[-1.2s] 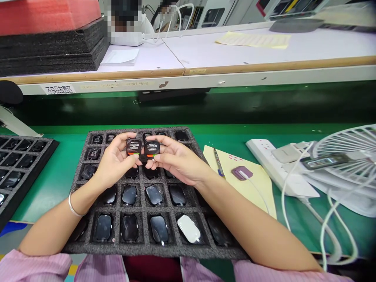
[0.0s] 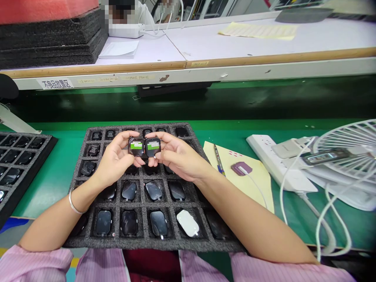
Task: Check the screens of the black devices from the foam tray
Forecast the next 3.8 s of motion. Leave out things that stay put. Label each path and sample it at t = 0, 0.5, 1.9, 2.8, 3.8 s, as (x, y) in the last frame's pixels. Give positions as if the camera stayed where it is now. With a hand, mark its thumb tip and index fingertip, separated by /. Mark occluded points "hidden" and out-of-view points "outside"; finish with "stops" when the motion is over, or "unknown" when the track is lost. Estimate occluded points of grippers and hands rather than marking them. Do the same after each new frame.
left hand: (136, 158)/(137, 136) (139, 154)/(139, 138) (137, 150)/(136, 128) (142, 150)/(136, 130) (144, 151)/(135, 134)
right hand: (153, 158)/(146, 137) (151, 156)/(148, 139) (155, 151)/(152, 130) (152, 149)/(151, 130) (155, 152)/(151, 131)

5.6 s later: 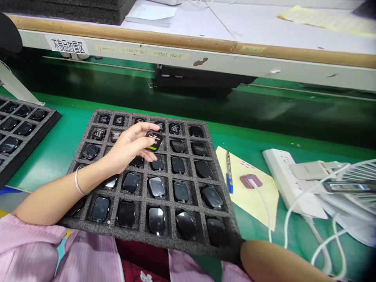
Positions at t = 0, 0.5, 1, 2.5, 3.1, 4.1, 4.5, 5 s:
black smartwatch body: (154, 141) (156, 149) (160, 161) (151, 140) (150, 141) (149, 140) stops
black smartwatch body: hidden (164, 139) (164, 140) (168, 144) stops

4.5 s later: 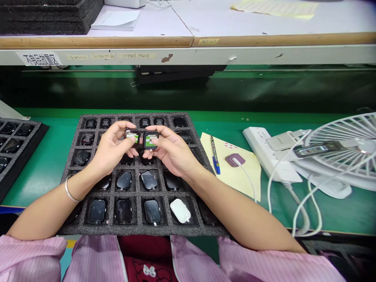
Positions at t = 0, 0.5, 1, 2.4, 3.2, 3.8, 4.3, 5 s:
right hand: (150, 140)/(147, 130) (150, 149)/(147, 129) (150, 137)/(149, 130) (146, 147)/(149, 127) (147, 147)/(149, 126) (144, 144)/(151, 127) (151, 132)/(153, 130) (145, 146)/(153, 126)

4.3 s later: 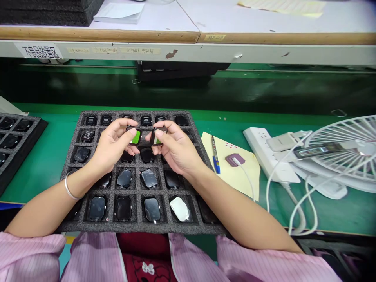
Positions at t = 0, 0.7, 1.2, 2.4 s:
left hand: (140, 132)/(135, 125) (139, 144)/(135, 120) (135, 130)/(133, 124) (139, 142)/(134, 116)
right hand: (153, 130)/(155, 127) (147, 143)/(156, 124) (156, 128)/(154, 123) (148, 147)/(150, 121)

